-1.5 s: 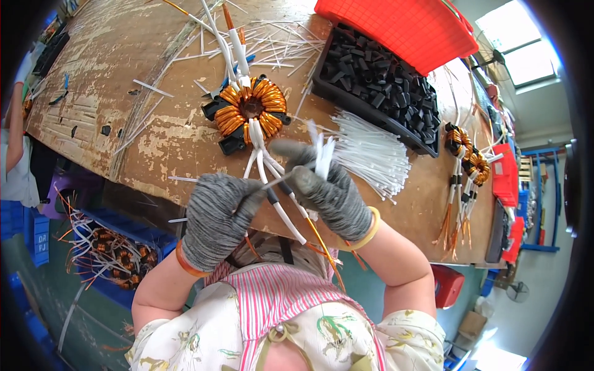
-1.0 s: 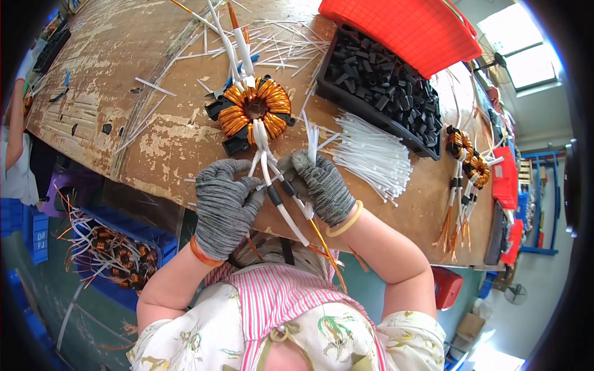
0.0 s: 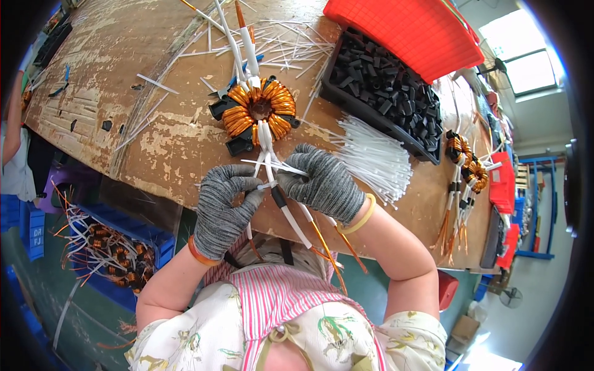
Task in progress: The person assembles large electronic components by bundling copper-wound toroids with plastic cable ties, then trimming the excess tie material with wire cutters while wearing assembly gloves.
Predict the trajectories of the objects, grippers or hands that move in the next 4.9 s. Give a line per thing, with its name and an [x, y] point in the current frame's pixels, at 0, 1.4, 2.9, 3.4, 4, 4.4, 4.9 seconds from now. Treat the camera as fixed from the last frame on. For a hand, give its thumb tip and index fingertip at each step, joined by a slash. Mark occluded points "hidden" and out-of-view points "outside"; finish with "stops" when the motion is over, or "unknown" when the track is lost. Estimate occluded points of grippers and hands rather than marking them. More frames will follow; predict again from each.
small bunch of white cable ties: [290, 169] [270, 188] [346, 189] [350, 166] [320, 178] [329, 180] [303, 191]
white cable tie: [267, 185] [247, 197] [229, 186] stops
white cable tie: hidden hidden [314, 200] [315, 190] [289, 201] [293, 196] [268, 208]
left hand: [256, 195]/[256, 183] [229, 187]/[239, 188] [283, 221]/[283, 209] [270, 221]/[266, 212] [270, 218]/[266, 206] [268, 216]/[265, 208] [266, 216]/[264, 207]
right hand: [283, 183]/[288, 177] [273, 193]/[271, 175] [355, 164]/[307, 161] [326, 173]/[316, 189] [302, 189]/[291, 197] [303, 195]/[292, 187] [288, 206]/[283, 193]

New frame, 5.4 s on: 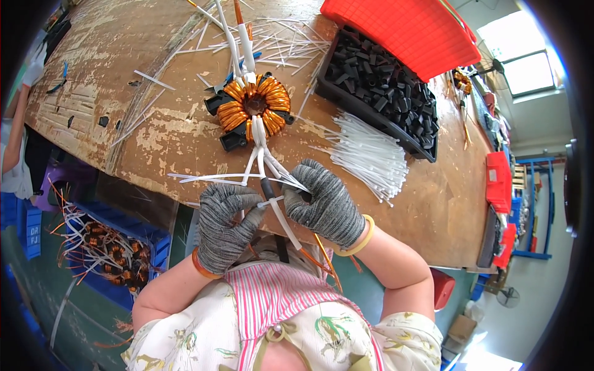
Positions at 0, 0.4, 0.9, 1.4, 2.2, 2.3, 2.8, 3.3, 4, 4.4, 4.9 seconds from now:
copper-wound toroid with white leads: [254, 106] [254, 106] [254, 106] [254, 106] [254, 106] [254, 106] [256, 99] [205, 114] [215, 93] [209, 100] [209, 100]
small bunch of white cable ties: [293, 181] [299, 179] [300, 178] [282, 212] [313, 220] [331, 201] [336, 199] [311, 199] [290, 188] [292, 191] [280, 154]
white cable tie: [269, 201] [269, 202] [270, 204] [255, 215] [239, 215] [239, 215] [239, 215] [223, 226] [222, 196] [240, 191] [240, 191]
left hand: [259, 212]/[259, 202] [260, 211]/[258, 201] [265, 211]/[264, 202] [246, 227]/[243, 224] [185, 170]/[189, 159] [202, 125]/[203, 103] [276, 135]/[271, 81] [221, 134]/[186, 91] [213, 105]/[196, 85] [239, 161]/[241, 161] [245, 175]/[255, 176]
right hand: [290, 200]/[289, 188] [288, 201]/[286, 189] [280, 201]/[276, 192] [277, 216]/[271, 204] [298, 207]/[297, 187] [317, 200]/[316, 181] [330, 205]/[328, 192] [307, 215]/[275, 223] [283, 215]/[287, 204] [278, 206]/[275, 199] [259, 170]/[260, 169]

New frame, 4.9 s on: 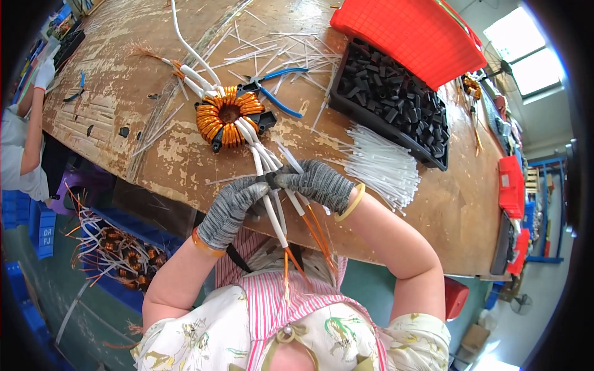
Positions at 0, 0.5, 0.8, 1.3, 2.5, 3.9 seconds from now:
small bunch of white cable ties: [296, 166] [295, 166] [301, 159] [339, 157] [309, 132] [294, 138]
white cable tie: hidden hidden hidden [315, 182] [276, 166] [258, 176]
left hand: [262, 186]/[272, 187] [259, 189]/[264, 200] [268, 188]/[275, 191] [287, 203]/[281, 191] [268, 191]/[255, 171] [253, 183]/[252, 175]
right hand: [276, 181]/[276, 181] [278, 184]/[279, 181] [281, 172]/[283, 178] [361, 119]/[324, 118] [291, 142]/[290, 153] [268, 157]/[262, 147]

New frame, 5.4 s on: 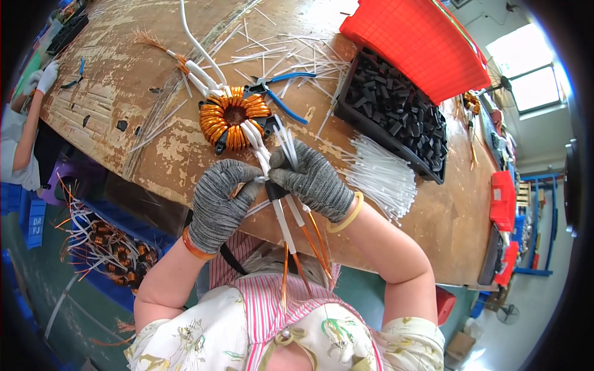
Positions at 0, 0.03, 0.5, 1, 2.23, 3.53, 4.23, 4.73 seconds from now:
small bunch of white cable ties: [288, 148] [291, 148] [290, 150] [372, 145] hidden [373, 186] [337, 148] [343, 147]
white cable tie: [262, 178] [263, 178] [261, 182] [176, 151] hidden hidden hidden hidden
white cable tie: hidden hidden hidden hidden hidden [337, 208] [277, 170] [262, 183]
left hand: [257, 183]/[256, 174] [258, 185]/[257, 175] [259, 187]/[259, 178] [132, 191]/[131, 177] [281, 215]/[285, 186] [306, 230]/[307, 214] [254, 187]/[253, 176] [250, 185]/[250, 173]
right hand: [272, 175]/[273, 165] [274, 175]/[274, 164] [273, 178]/[274, 167] [349, 155]/[338, 142] [389, 246]/[385, 246] [398, 161]/[364, 146] [313, 151]/[296, 161] [330, 139]/[315, 137]

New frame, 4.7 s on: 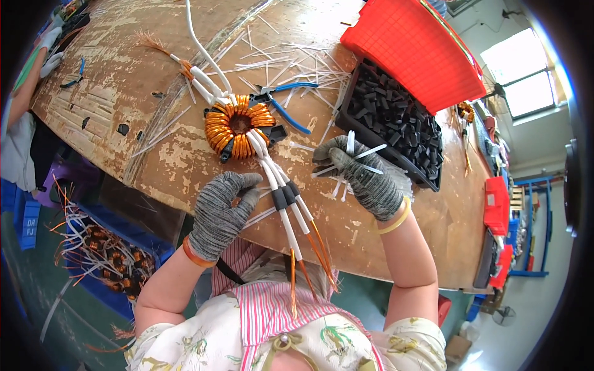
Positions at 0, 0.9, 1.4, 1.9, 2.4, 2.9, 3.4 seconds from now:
small bunch of white cable ties: [349, 158] [301, 159] [315, 155] [291, 169] [292, 165] [283, 167] [285, 168]
left hand: [255, 193]/[256, 181] [272, 198]/[268, 188] [262, 199]/[259, 190] [261, 198]/[258, 191] [260, 197]/[257, 189] [263, 195]/[260, 187] [258, 195]/[254, 191]
right hand: [337, 150]/[322, 148] [289, 176]/[283, 171] [287, 174]/[281, 162] [285, 192]/[287, 178] [291, 185]/[287, 180] [282, 185]/[281, 179] [272, 188]/[268, 186]

